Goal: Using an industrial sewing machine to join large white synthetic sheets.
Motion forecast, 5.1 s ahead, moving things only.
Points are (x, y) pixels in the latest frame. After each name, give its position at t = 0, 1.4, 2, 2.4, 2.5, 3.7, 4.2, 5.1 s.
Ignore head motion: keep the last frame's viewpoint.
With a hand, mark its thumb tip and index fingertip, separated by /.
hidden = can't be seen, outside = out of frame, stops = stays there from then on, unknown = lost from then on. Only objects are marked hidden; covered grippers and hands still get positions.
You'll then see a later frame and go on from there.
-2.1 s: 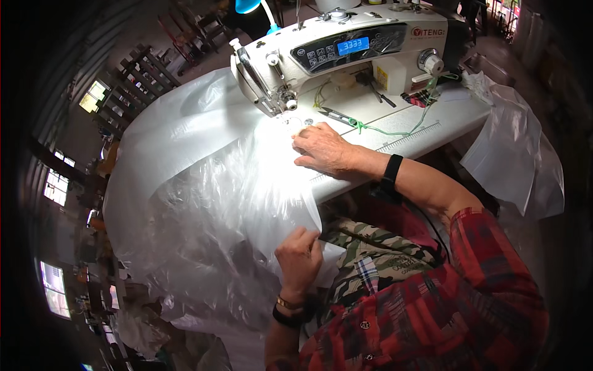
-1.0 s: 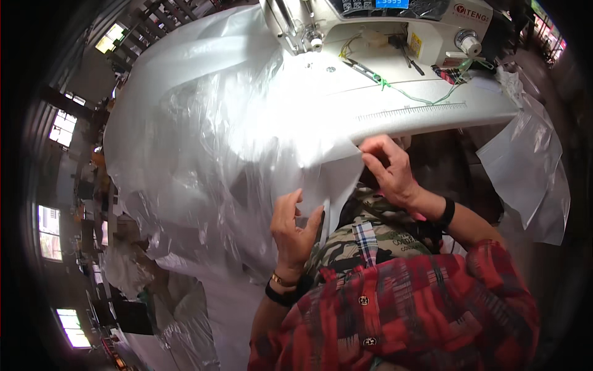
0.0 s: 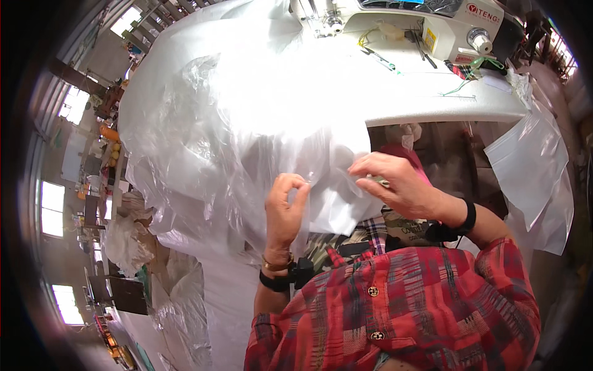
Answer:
large white translucent plastic sheet: (236, 130) (245, 160) (245, 170) (242, 165) (242, 166) (242, 164) (234, 166) (226, 140)
left hand: (308, 186)/(302, 189) (279, 205)/(276, 212) (309, 223)/(303, 226) (293, 223)/(284, 213) (292, 221)/(283, 206) (349, 225)/(351, 220) (333, 221)/(332, 224) (320, 234)/(320, 231)
right hand: (363, 182)/(360, 170) (321, 209)/(324, 218) (326, 195)/(316, 191) (317, 199)/(321, 202) (314, 198)/(319, 201) (362, 225)/(365, 223) (351, 254)/(339, 247) (348, 169)/(340, 163)

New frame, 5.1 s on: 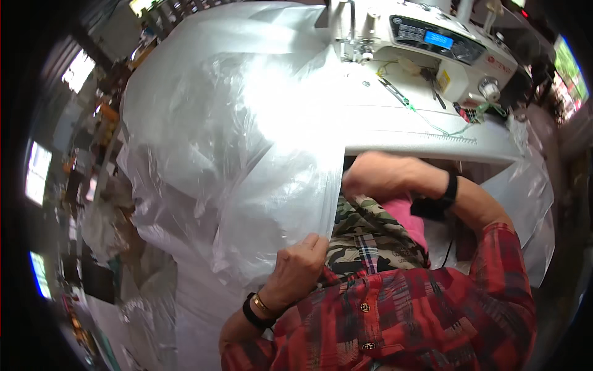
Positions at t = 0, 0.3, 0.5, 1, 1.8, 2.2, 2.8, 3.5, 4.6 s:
large white translucent plastic sheet: (236, 144) (238, 158) (237, 157) (240, 123) (258, 95) (245, 93) (244, 117) (245, 101) (244, 110)
left hand: (320, 253)/(321, 250) (326, 254)/(326, 247) (326, 259)/(331, 244) (312, 249)/(319, 231) (340, 155)/(336, 160) (342, 110)/(337, 115) (334, 225)/(341, 215) (203, 165)/(193, 147) (332, 160)/(326, 153)
right hand: (352, 192)/(343, 186) (354, 117)/(346, 117) (349, 115)/(344, 114) (340, 116)/(336, 108) (338, 108)/(346, 105) (343, 108)/(346, 104) (346, 100)/(351, 95) (326, 131)/(341, 120) (352, 179)/(353, 165)

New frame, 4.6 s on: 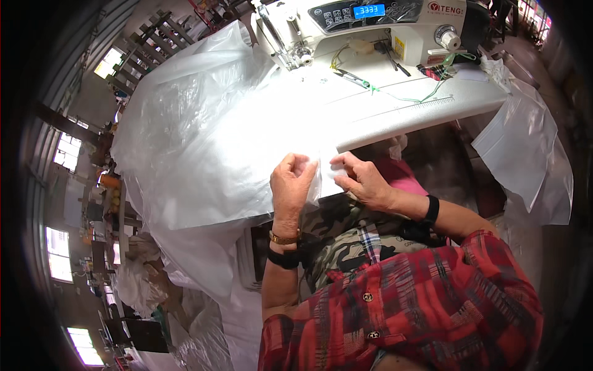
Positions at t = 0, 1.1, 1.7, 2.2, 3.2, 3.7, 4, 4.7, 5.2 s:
large white translucent plastic sheet: (218, 148) (230, 140) (227, 142) (228, 147) (225, 147) (216, 147) (217, 138) (205, 135) (197, 131)
left hand: (312, 166)/(305, 162) (333, 189)/(339, 178) (311, 210)/(314, 199) (334, 199)/(341, 188) (372, 223)/(374, 202) (329, 189)/(331, 181) (332, 192)/(335, 187) (322, 156)/(322, 155) (307, 106)/(307, 110)
right hand: (337, 178)/(334, 164) (338, 166)/(336, 186) (344, 178)/(353, 186) (348, 190)/(352, 188) (329, 164)/(341, 174) (325, 167)/(343, 166) (317, 112)/(321, 103) (320, 112)/(318, 106) (320, 106)/(314, 100)

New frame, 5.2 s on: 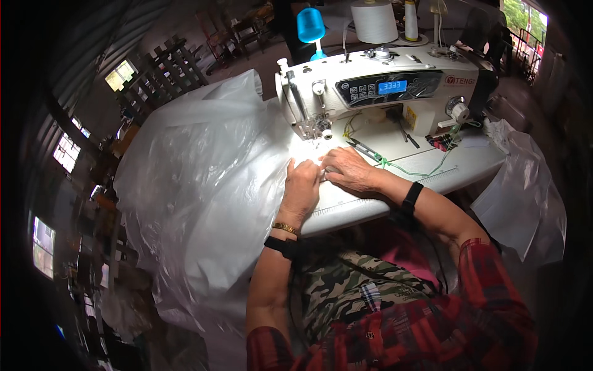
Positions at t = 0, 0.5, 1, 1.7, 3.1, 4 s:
left hand: (317, 174)/(317, 177) (314, 165)/(315, 170) (315, 169)/(310, 168) (314, 166)/(309, 167) (308, 168)/(308, 167) (199, 138)/(189, 114)
right hand: (330, 175)/(324, 167) (322, 171)/(326, 168) (323, 167)/(326, 164) (325, 164)/(329, 160) (329, 164)/(328, 161) (332, 167)/(330, 160)

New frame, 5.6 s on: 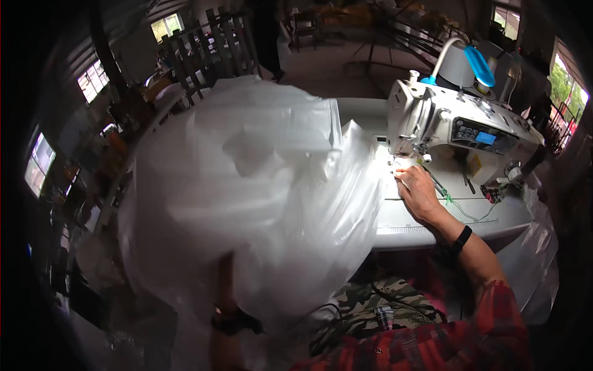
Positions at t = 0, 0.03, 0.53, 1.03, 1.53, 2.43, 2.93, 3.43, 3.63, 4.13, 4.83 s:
large white translucent plastic sheet: (250, 199) (249, 203) (267, 217) (256, 222) (230, 236) (248, 252) (245, 246) (257, 252) (260, 259) (266, 268) (264, 277)
left hand: (266, 267)/(263, 271) (274, 272)/(269, 275) (335, 344)/(335, 330) (241, 214)/(234, 201) (92, 224)/(79, 213) (275, 198)/(264, 183) (274, 196)/(264, 183) (289, 202)/(279, 191) (362, 259)/(348, 255) (376, 285)/(373, 286) (374, 291)/(368, 292)
right hand: (400, 185)/(398, 178) (399, 186)/(397, 178) (397, 209)/(396, 195) (385, 245)/(383, 225) (356, 291)/(351, 279) (363, 287)/(365, 288) (378, 280)/(368, 271) (374, 293)/(364, 284) (369, 297)/(366, 292) (381, 313)/(382, 309) (395, 271)/(386, 269)

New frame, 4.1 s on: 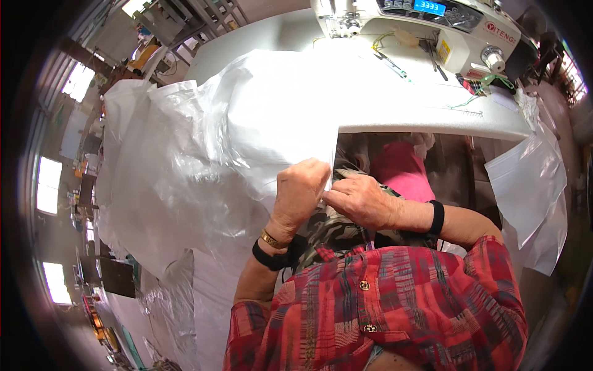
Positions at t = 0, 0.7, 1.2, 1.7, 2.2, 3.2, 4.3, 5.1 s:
large white translucent plastic sheet: (208, 158) (212, 169) (214, 173) (222, 149) (225, 123) (223, 138) (221, 143) (233, 144)
left hand: (326, 173)/(322, 173) (322, 178)/(319, 180) (320, 197)/(320, 167) (340, 186)/(344, 174) (341, 136)/(341, 134) (282, 95)/(274, 85) stops
right hand: (335, 206)/(333, 200) (344, 155)/(332, 152) (339, 81)/(335, 74) (338, 86)/(342, 79) (337, 91)/(343, 83) (345, 90)/(344, 82) (295, 162)/(303, 153) (351, 177)/(350, 177)

